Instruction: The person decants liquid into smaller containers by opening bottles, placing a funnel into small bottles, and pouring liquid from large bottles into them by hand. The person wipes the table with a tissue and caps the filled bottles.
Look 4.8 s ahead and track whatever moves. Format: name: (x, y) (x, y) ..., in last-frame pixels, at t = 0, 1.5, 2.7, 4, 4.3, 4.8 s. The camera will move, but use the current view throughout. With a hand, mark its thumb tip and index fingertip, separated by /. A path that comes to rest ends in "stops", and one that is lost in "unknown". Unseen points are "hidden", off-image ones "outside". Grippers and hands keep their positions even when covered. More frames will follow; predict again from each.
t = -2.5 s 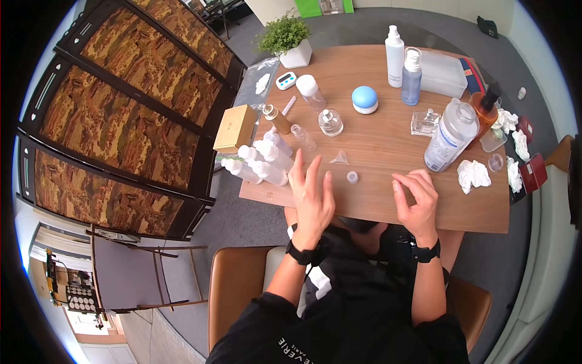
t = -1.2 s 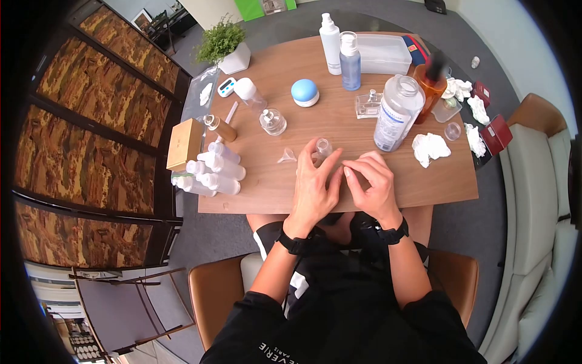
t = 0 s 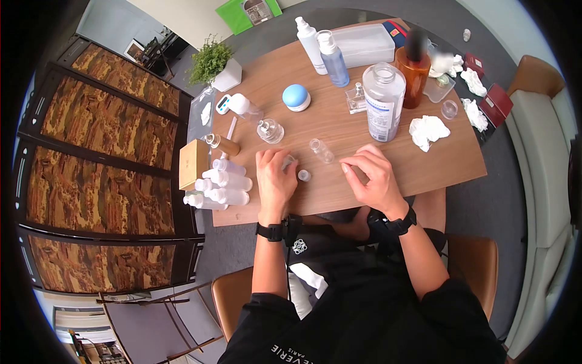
small clear plastic bottle: (322, 151) (322, 151) (318, 166) (301, 189) stops
small clear funnel: (289, 161) (311, 140) (327, 146) (323, 152) stops
large clear bottle with white and blue label: (384, 104) (384, 104) (357, 124) (352, 131) stops
left hand: (293, 166)/(290, 152) (316, 188)/(306, 180) (333, 163)/(317, 148) (320, 160)/(308, 140) (328, 165)/(314, 142) (326, 162)/(313, 142)
right hand: (346, 167)/(347, 163) (359, 164)/(358, 159) (357, 143)/(350, 97) (367, 145)/(342, 114) (371, 145)/(348, 111) (370, 146)/(345, 115)

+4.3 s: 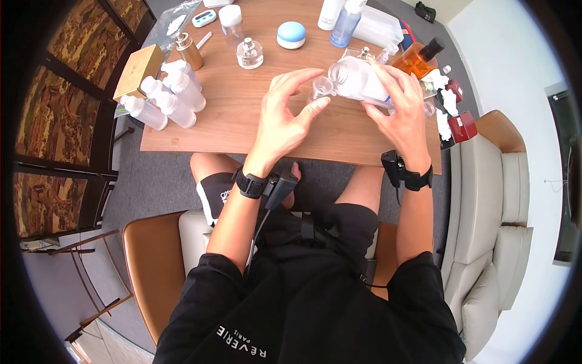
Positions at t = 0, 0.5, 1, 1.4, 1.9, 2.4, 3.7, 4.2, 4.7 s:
right hand: (369, 101)/(371, 60) (367, 102)/(366, 62) (369, 101)/(367, 62) (371, 101)/(366, 62) (379, 99)/(367, 61) stops

